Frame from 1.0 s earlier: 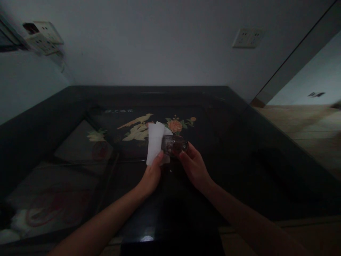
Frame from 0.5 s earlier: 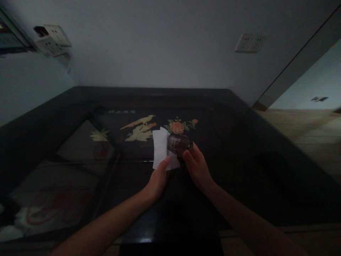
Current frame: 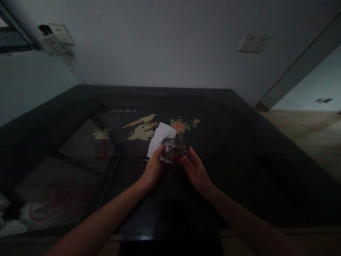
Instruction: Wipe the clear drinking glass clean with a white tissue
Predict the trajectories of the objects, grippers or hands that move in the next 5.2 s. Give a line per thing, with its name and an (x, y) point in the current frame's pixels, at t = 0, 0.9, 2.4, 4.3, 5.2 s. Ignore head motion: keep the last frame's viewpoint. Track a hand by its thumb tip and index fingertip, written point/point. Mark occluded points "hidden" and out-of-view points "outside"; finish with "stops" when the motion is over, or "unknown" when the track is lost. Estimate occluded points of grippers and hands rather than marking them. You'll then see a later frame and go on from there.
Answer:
clear drinking glass: (176, 150) (176, 150) (181, 145) (180, 151) (186, 147)
white tissue: (161, 138) (161, 137) (165, 146) hidden (173, 147)
left hand: (162, 144)/(168, 145) (162, 143)/(167, 142) (164, 144)/(172, 136) unknown
right hand: (182, 156)/(177, 143) (181, 156)/(177, 141) (184, 152)/(185, 137) (186, 154)/(181, 142) (196, 142)/(186, 140)

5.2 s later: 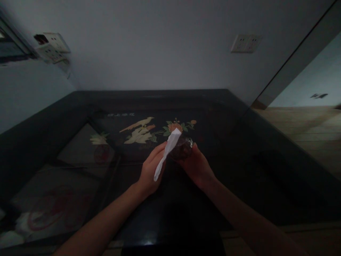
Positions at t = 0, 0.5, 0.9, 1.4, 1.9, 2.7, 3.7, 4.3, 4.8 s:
clear drinking glass: (182, 149) (178, 153) (175, 156) (179, 152) (183, 150) (177, 154) (170, 162) (181, 149) (178, 153)
white tissue: (168, 149) (178, 151) (169, 144) (166, 142) (170, 148) (165, 141) (169, 143) (163, 143) (176, 150)
left hand: (171, 162)/(173, 150) (171, 169)/(180, 151) (164, 157)/(175, 153) (161, 150)/(169, 157) (162, 165)/(174, 153) (161, 148)/(163, 161) (161, 148)/(169, 156) (158, 148)/(166, 149) (173, 168)/(178, 148)
right hand: (191, 143)/(181, 142) (180, 158)/(176, 144) (176, 163)/(173, 145) (186, 154)/(178, 144) (189, 149)/(181, 142) (183, 155)/(177, 143) (168, 167)/(170, 151) (188, 148)/(183, 142) (184, 150)/(182, 141)

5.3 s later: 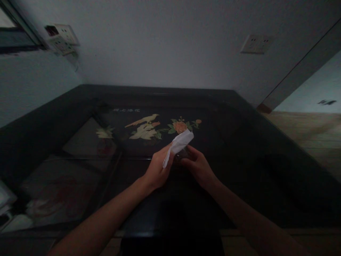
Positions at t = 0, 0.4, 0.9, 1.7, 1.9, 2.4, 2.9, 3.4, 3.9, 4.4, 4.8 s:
clear drinking glass: (182, 154) (182, 150) (190, 152) (197, 149) (195, 149) (192, 149) (186, 156) (188, 154) (191, 152) (189, 154) (197, 150)
white tissue: (179, 144) (170, 137) (181, 147) (181, 149) (185, 151) (179, 145) (179, 144) (185, 152) (179, 146) (180, 143) (184, 150)
left hand: (174, 153)/(184, 148) (167, 143)/(170, 156) (173, 162)/(184, 158) (174, 165)/(188, 154) (179, 168)/(191, 152) (172, 159)/(183, 153) (175, 159)/(185, 150) (179, 167)/(192, 152) (174, 161)/(186, 150) (176, 158)/(187, 147) (178, 164)/(191, 153)
right hand: (178, 161)/(178, 146) (192, 150)/(184, 143) (196, 145)/(185, 143) (203, 141)/(188, 145) (193, 146)/(181, 148) (204, 140)/(188, 142) (194, 145)/(182, 148) (196, 142)/(183, 145) (200, 140)/(185, 143) (197, 141)/(182, 143) (201, 139)/(187, 142)

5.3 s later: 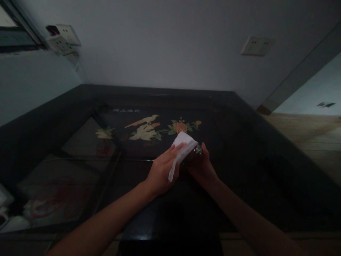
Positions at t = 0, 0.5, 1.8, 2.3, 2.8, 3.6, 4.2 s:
clear drinking glass: (193, 154) (190, 154) (193, 150) (190, 152) (187, 153) (206, 138) (223, 145)
white tissue: (183, 148) (178, 145) (179, 145) (187, 153) (178, 145) (174, 150) (183, 163)
left hand: (178, 163)/(189, 150) (174, 158)/(185, 147) (175, 156)/(183, 155) (181, 168)/(195, 155) (176, 154)/(182, 155) (167, 143)/(170, 142) (184, 156)/(177, 145)
right hand: (200, 142)/(185, 144) (202, 141)/(187, 144) (203, 140)/(190, 141) (199, 142)/(187, 144) (195, 145)/(183, 145) (220, 131)/(209, 128) (215, 150)/(220, 134)

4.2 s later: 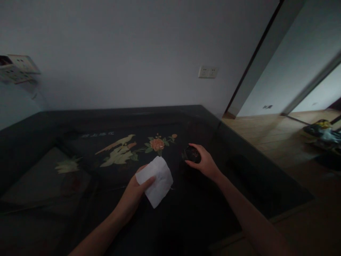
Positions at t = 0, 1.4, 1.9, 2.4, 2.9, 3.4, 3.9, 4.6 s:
white tissue: (157, 181) (160, 183) (162, 187) (168, 190) (195, 197) (203, 187) stops
left hand: (155, 175)/(151, 163) (156, 176)/(154, 167) (157, 176)/(155, 168) (163, 181)/(160, 169) (183, 181)/(184, 170) (196, 197)/(199, 181) (201, 202)/(206, 184) (201, 203)/(197, 178)
right hand: (186, 161)/(188, 145) (185, 162)/(187, 148) (184, 162)/(186, 148) (187, 157)/(189, 146) (197, 176)/(200, 182) (204, 172)/(204, 173) (210, 172)/(207, 165) (208, 184)/(202, 171)

